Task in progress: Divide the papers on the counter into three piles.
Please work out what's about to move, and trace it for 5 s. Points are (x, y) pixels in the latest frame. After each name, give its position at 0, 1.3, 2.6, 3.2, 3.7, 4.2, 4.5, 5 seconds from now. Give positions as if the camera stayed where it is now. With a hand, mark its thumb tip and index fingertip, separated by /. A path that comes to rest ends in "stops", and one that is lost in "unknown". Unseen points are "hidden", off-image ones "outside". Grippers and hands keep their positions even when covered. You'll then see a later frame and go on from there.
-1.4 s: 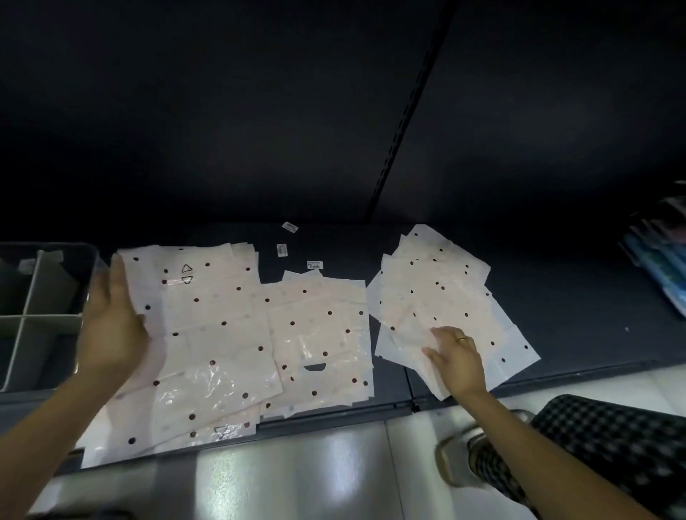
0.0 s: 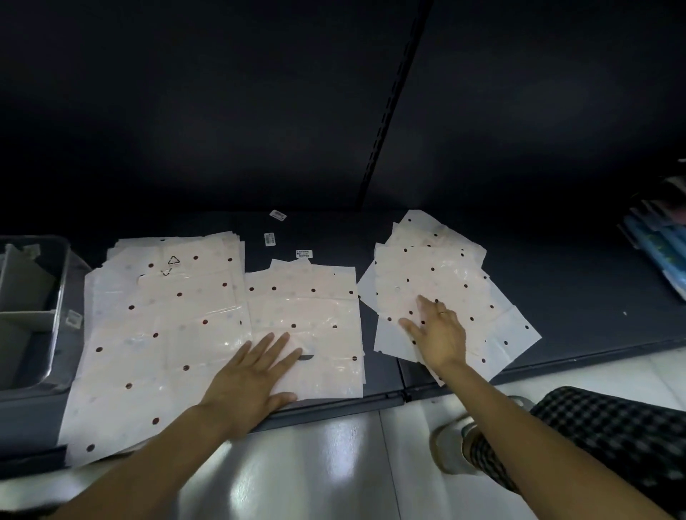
large pink dotted sheet: hidden hidden hidden hidden (479, 316) (473, 313) (459, 308) (260, 359)
large pink dotted sheet: hidden hidden (439, 293) (400, 239) (290, 345) (182, 343) (177, 344) hidden
small pink dotted sheet: (429, 300) (311, 330) hidden hidden hidden hidden hidden hidden
small pink dotted sheet: hidden (439, 301) (309, 324) (312, 330) stops
left hand: (299, 388)/(300, 338) (306, 399)/(313, 341) (261, 298)/(277, 261) (323, 280)/(318, 273) (244, 319)/(214, 270) (163, 353)/(161, 319) (225, 348)/(224, 322) (212, 322)/(188, 280)
right hand: (404, 317)/(421, 297) (409, 326)/(421, 299) (442, 333)/(443, 324) (424, 277)/(423, 288) (360, 348)/(351, 323) (469, 345)/(471, 346) (432, 308)/(430, 309) (345, 336)/(346, 319)

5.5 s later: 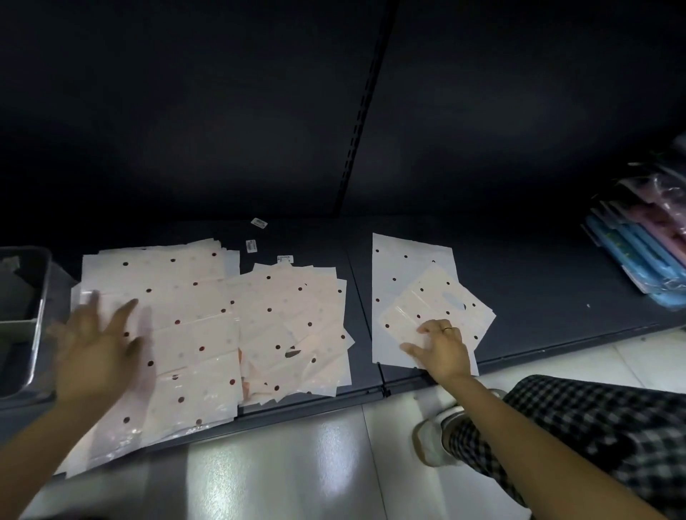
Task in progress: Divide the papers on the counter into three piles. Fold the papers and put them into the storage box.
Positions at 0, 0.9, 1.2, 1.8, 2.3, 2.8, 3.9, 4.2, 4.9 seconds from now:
large pink dotted sheet: (418, 300) (418, 300) (418, 300) (420, 302) (170, 263) (84, 398) (74, 408) (27, 424) (6, 371)
large pink dotted sheet: (161, 359) (147, 354) (147, 354) (147, 354) (147, 354) hidden hidden hidden hidden
small pink dotted sheet: (437, 316) (429, 308) (324, 349) (291, 329) stops
left hand: (137, 341)/(125, 304) (244, 346)/(247, 313) (325, 382)/(304, 302) (228, 297)/(210, 258) (158, 316)/(165, 305) (87, 393)/(79, 342) (82, 456)/(122, 388) (93, 455)/(129, 438) (95, 401)/(96, 354)
right hand: (407, 342)/(418, 336) (405, 304)/(406, 315) (319, 301)/(313, 307) (412, 338)/(411, 339) (213, 303)/(206, 314) (249, 340)/(253, 320) (228, 438)/(214, 372) (214, 473)/(202, 386) (195, 308)/(207, 320)

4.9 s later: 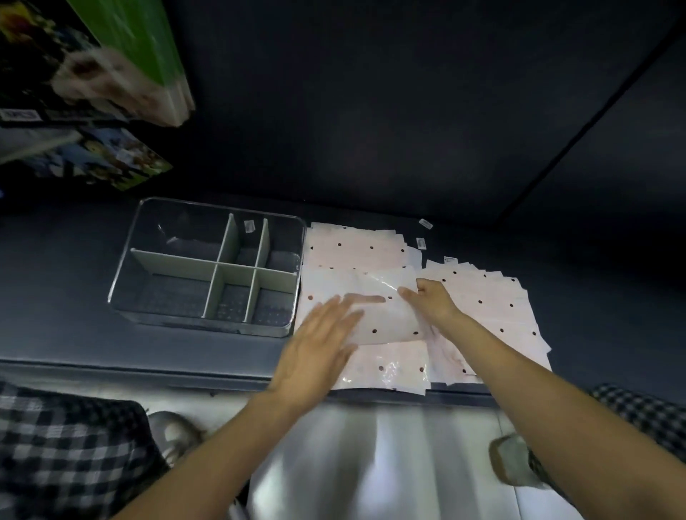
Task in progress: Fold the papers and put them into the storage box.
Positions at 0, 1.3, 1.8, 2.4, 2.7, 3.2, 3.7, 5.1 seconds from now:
left hand: (352, 345)/(356, 310) (349, 376)/(352, 336) (345, 359)/(333, 334) (328, 317)/(344, 290) (358, 339)/(357, 298) (363, 356)/(366, 316) (362, 356)/(364, 317) (347, 342)/(348, 344)
right hand: (399, 289)/(411, 301) (384, 364)/(378, 336) (393, 345)/(394, 332) (407, 303)/(411, 312) (400, 295)/(404, 298) (401, 287)/(409, 280) (377, 318)/(388, 289) (368, 312)/(390, 322)

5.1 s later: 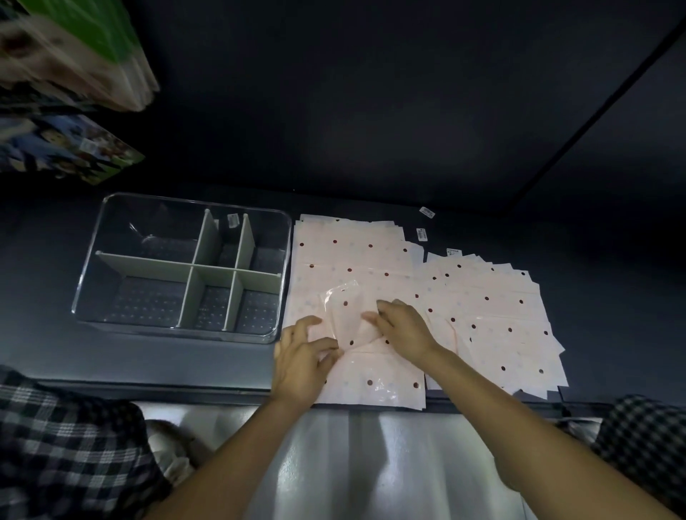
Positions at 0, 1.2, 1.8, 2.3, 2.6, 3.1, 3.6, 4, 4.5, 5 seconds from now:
large pink dotted sheet: (352, 316) (347, 311) (347, 321) (313, 281) (189, 219) (133, 232) (120, 236) stops
large pink dotted sheet: hidden hidden hidden hidden hidden hidden hidden (344, 346) (372, 367) (369, 346)
left hand: (340, 348)/(341, 349) (356, 389)/(362, 334) (351, 358)/(348, 319) (282, 282)/(283, 288) (175, 308)/(168, 302) (194, 319)/(184, 325) (183, 305)/(172, 303) (328, 423)/(334, 355) (343, 367)/(331, 386) (334, 326)/(331, 338)
right hand: (363, 314)/(386, 326) (341, 301)/(336, 271) (375, 334)/(366, 321) (329, 272)/(324, 273) (204, 212)/(208, 216) (118, 225)/(127, 234) (131, 235)/(158, 248) (392, 412)/(387, 354) (422, 375)/(438, 397) (407, 334)/(408, 339)

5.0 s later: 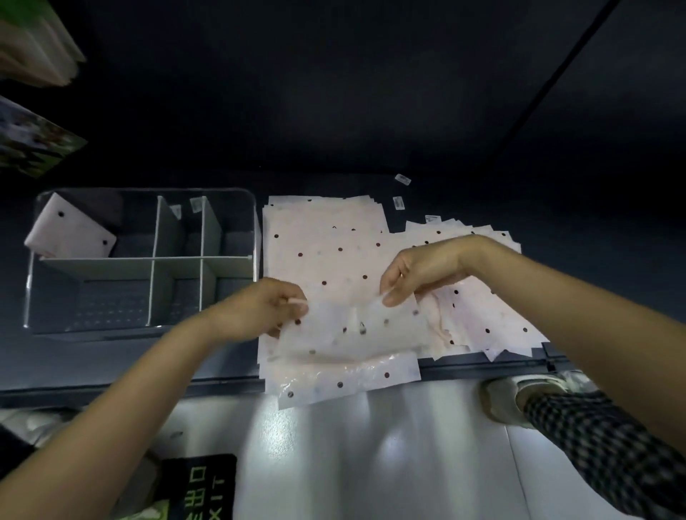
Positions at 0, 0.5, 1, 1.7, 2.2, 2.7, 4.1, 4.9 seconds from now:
large pink dotted sheet: (345, 322) (342, 283) (320, 283) (330, 288) (337, 296) (353, 302) (346, 313) (359, 320)
left hand: (307, 305)/(304, 318) (313, 300)/(315, 259) (333, 377)/(328, 318) (310, 376)/(298, 319) (320, 347)/(317, 294) (330, 343)/(334, 293) (345, 353)/(335, 320) (338, 336)/(341, 337)
right hand: (385, 306)/(386, 311) (371, 251)/(363, 251) (357, 264)/(349, 247) (372, 328)/(371, 303) (381, 310)/(366, 303) (370, 280)/(374, 285) (384, 339)/(384, 333) (376, 338)/(366, 326)

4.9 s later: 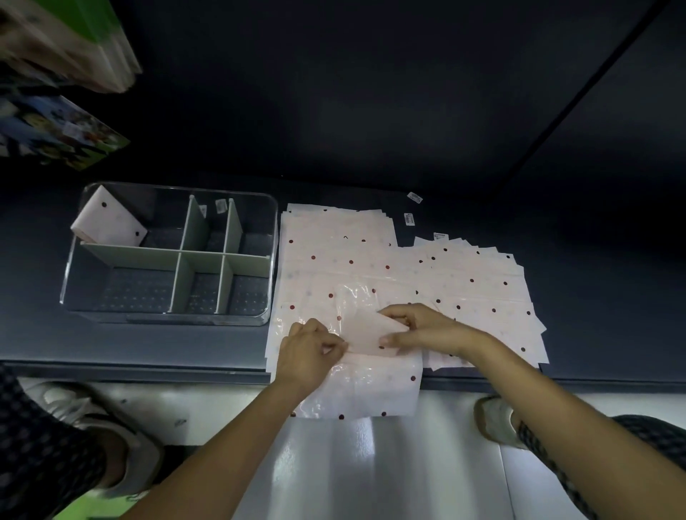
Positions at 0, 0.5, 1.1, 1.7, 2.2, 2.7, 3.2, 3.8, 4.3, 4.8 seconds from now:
large pink dotted sheet: (364, 324) (359, 315) (358, 314) (354, 309) (358, 313) (362, 321) (349, 287) (178, 204) (127, 218) (133, 219)
left hand: (344, 338)/(346, 340) (332, 324)/(334, 338) (361, 377)/(356, 324) (363, 389)/(368, 335) (359, 384)/(369, 335) (364, 360)/(363, 329) (324, 293)/(322, 300) (155, 284)/(151, 278) (167, 288)/(174, 288) (168, 284)/(170, 286)
right hand: (379, 342)/(371, 330) (371, 296)/(382, 317) (372, 294)/(382, 313) (347, 315)/(334, 295) (369, 338)/(366, 317) (380, 347)/(375, 328) (378, 266)/(370, 271) (169, 190)/(179, 200) (92, 197)/(111, 219) (105, 199)/(129, 227)

